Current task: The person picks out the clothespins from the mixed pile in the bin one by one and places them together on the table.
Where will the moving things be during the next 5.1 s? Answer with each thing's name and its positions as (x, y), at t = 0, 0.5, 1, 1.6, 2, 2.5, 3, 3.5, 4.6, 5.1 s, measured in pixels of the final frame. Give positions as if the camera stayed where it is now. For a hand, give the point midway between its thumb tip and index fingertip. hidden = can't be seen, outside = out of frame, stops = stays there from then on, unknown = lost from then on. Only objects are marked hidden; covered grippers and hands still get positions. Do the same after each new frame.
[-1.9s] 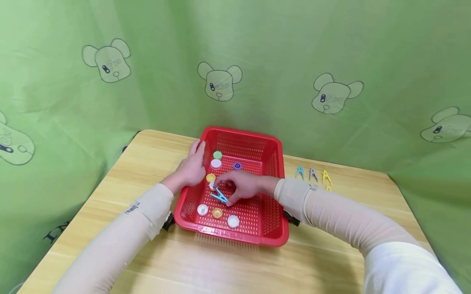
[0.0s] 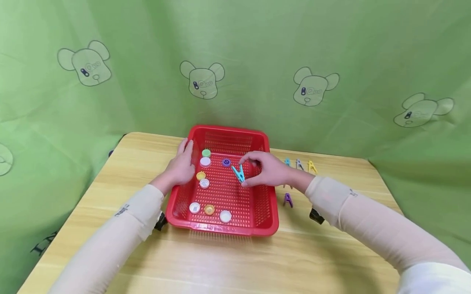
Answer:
light blue clothespin: (240, 174) (254, 170) (266, 171) (285, 175) (293, 180) (302, 190) (305, 198) (303, 202) stops
right hand: (253, 175) (266, 170) (279, 172) (297, 177) (305, 181) (313, 192) (317, 198) (314, 202) stops

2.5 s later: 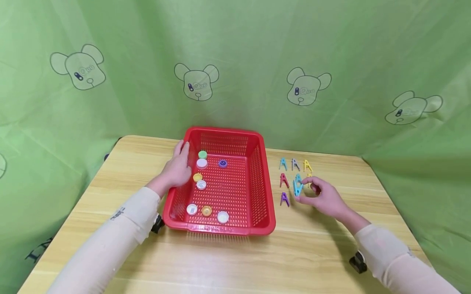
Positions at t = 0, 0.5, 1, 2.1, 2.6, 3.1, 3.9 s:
light blue clothespin: (297, 189) (301, 196) (299, 200) stops
right hand: (308, 190) (312, 196) (310, 200) (314, 202) (312, 203) (307, 200) (308, 201)

